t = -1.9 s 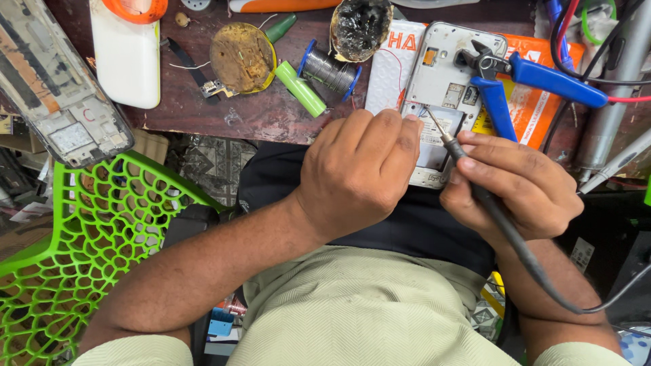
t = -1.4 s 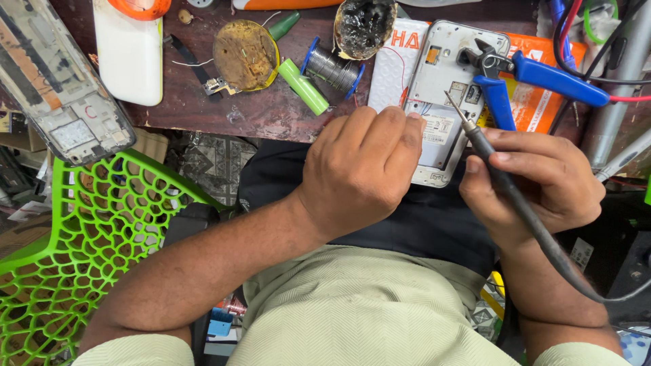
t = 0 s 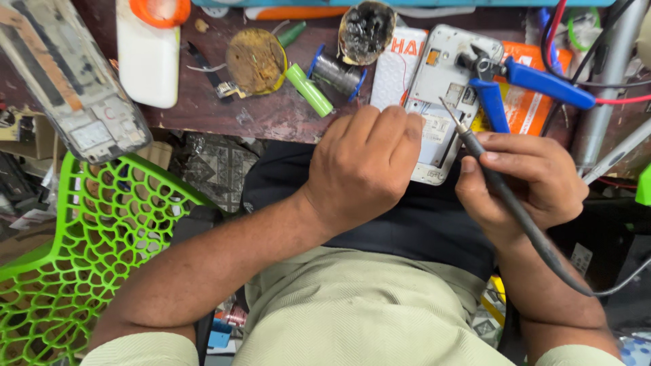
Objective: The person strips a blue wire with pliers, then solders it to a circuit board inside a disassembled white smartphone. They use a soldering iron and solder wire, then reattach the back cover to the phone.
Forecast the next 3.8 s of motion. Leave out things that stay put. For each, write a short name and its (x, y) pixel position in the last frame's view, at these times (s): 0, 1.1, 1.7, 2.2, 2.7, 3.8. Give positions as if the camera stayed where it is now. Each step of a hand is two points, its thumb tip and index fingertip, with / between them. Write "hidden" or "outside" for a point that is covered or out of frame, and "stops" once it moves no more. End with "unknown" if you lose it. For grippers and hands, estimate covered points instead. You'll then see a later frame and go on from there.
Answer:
soldering iron: (490, 173) (466, 169) (501, 160) hidden hidden (439, 187)
thin white wire: (206, 69) (206, 69) (206, 69) (206, 69) hidden (375, 218)
left hand: (406, 129)/(408, 123) (342, 208)/(334, 204) (335, 218)/(318, 204) (335, 226)/(318, 212) (211, 70)/(201, 57) (340, 203)/(344, 192)
right hand: (467, 153)/(491, 156) (442, 142)/(463, 142) (484, 139)/(505, 141) unknown

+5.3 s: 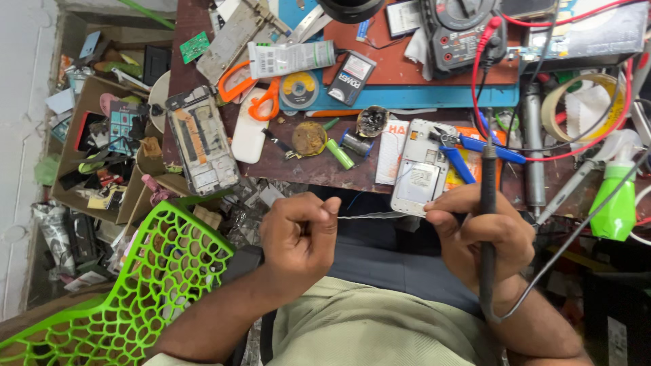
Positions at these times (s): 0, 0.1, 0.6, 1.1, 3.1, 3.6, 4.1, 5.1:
soldering iron: (488, 198) (492, 196) (507, 191) (551, 189) hidden hidden hidden hidden
thin white wire: (378, 216) (380, 214) (380, 202) (469, 187) hidden hidden hidden hidden
left hand: (335, 208)/(319, 209) (337, 208)/(321, 202) (344, 196)/(327, 190) (327, 207)/(297, 201) (373, 209)/(358, 189) (380, 217)/(364, 203) (406, 198)/(397, 146) (389, 175)/(388, 173)
right hand: (428, 210)/(469, 226) (429, 208)/(470, 222) (442, 201)/(482, 217) (484, 188)/(527, 207) unknown

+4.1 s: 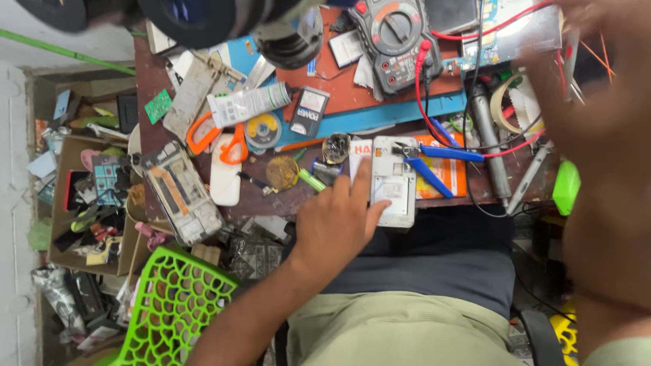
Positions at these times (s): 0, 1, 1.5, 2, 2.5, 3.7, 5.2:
white smartphone without back cover: (394, 181) (392, 176) (410, 211) (412, 213) (511, 252) (428, 151) (454, 196)
left hand: (384, 209)/(366, 163) (367, 189)/(366, 186) (409, 214)/(398, 212) (395, 219)/(382, 217) (449, 254)/(451, 240) (427, 211)/(427, 207) (437, 274)/(428, 275)
right hand: (500, 88)/(517, 75) (419, 217)/(423, 200) (429, 204)/(395, 217) (426, 234)/(413, 211) (507, 242)/(528, 218) (394, 280)/(384, 256) (617, 173)/(584, 216)

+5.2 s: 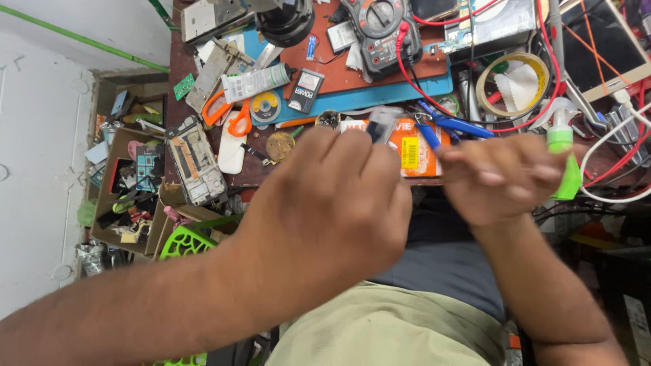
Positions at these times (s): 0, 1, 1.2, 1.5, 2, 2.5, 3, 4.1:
white smartphone without back cover: (380, 126) (401, 157) (387, 124) (405, 199) (388, 160) (386, 219) (379, 192) (389, 183)
left hand: (373, 204)/(362, 202) (334, 189)/(335, 176) (347, 193)/(340, 185) (337, 196)/(334, 187) (317, 182)/(316, 174) (349, 207)/(348, 180) (331, 192)/(305, 191) (296, 192)/(327, 207)
right hand: (582, 142)/(541, 179) (429, 149)/(423, 103) (412, 144)/(338, 143) (387, 189)/(358, 158) (415, 186)/(421, 197) (377, 179)/(334, 192) (415, 180)/(402, 152) (413, 168)/(406, 143)

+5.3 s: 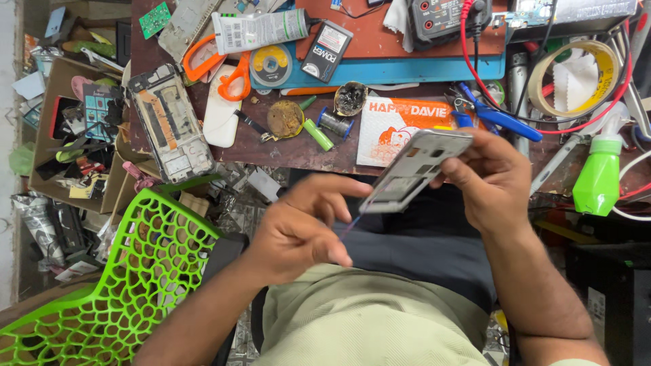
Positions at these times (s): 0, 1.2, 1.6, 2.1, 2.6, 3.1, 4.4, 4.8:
white smartphone without back cover: (415, 171) (422, 175) (417, 172) (393, 199) (401, 216) (395, 217) (411, 200) (399, 201)
thin blue and red wire pair: (351, 224) (349, 184) (358, 210) (363, 197) (346, 203) (342, 202) (339, 194) (360, 211)
left hand: (339, 253)/(340, 252) (304, 200)/(318, 182) (323, 263)/(338, 244) (328, 213)/(341, 202) (321, 212)/(341, 205) (309, 196)/(323, 193) (304, 189)/(290, 202) (305, 256)/(327, 244)
right hand: (450, 163)/(450, 134) (461, 179)/(458, 179) (441, 172)/(454, 151) (427, 187)/(420, 158) (415, 175)/(385, 156) (418, 180)/(389, 157) (446, 173)/(434, 131) (430, 181)/(419, 138)

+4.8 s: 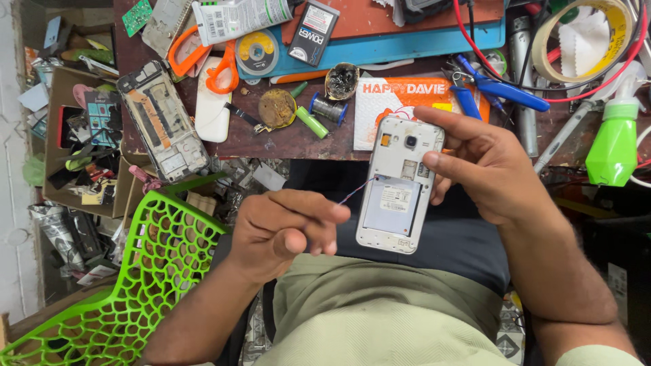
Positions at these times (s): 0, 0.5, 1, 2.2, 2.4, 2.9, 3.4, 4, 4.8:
white smartphone without back cover: (401, 184) (403, 183) (413, 173) (410, 141) (400, 128) (407, 118) stops
thin blue and red wire pair: (352, 193) (327, 177) (340, 173) (355, 172) (360, 174) (383, 181) (400, 190) stops
left hand: (302, 244)/(326, 232) (292, 171)/(290, 162) (310, 185)/(304, 191) (338, 194)/(340, 213) (350, 201)/(351, 211) (362, 213)/(360, 208) (357, 204)/(354, 200) (364, 198)/(356, 197) (354, 201)/(344, 191)
right hand: (432, 160)/(418, 116) (434, 158)/(421, 116) (445, 149)/(434, 106) (434, 125)/(454, 72) (420, 135)/(438, 98) (428, 169)/(414, 138) outside (453, 353)/(460, 346) outside

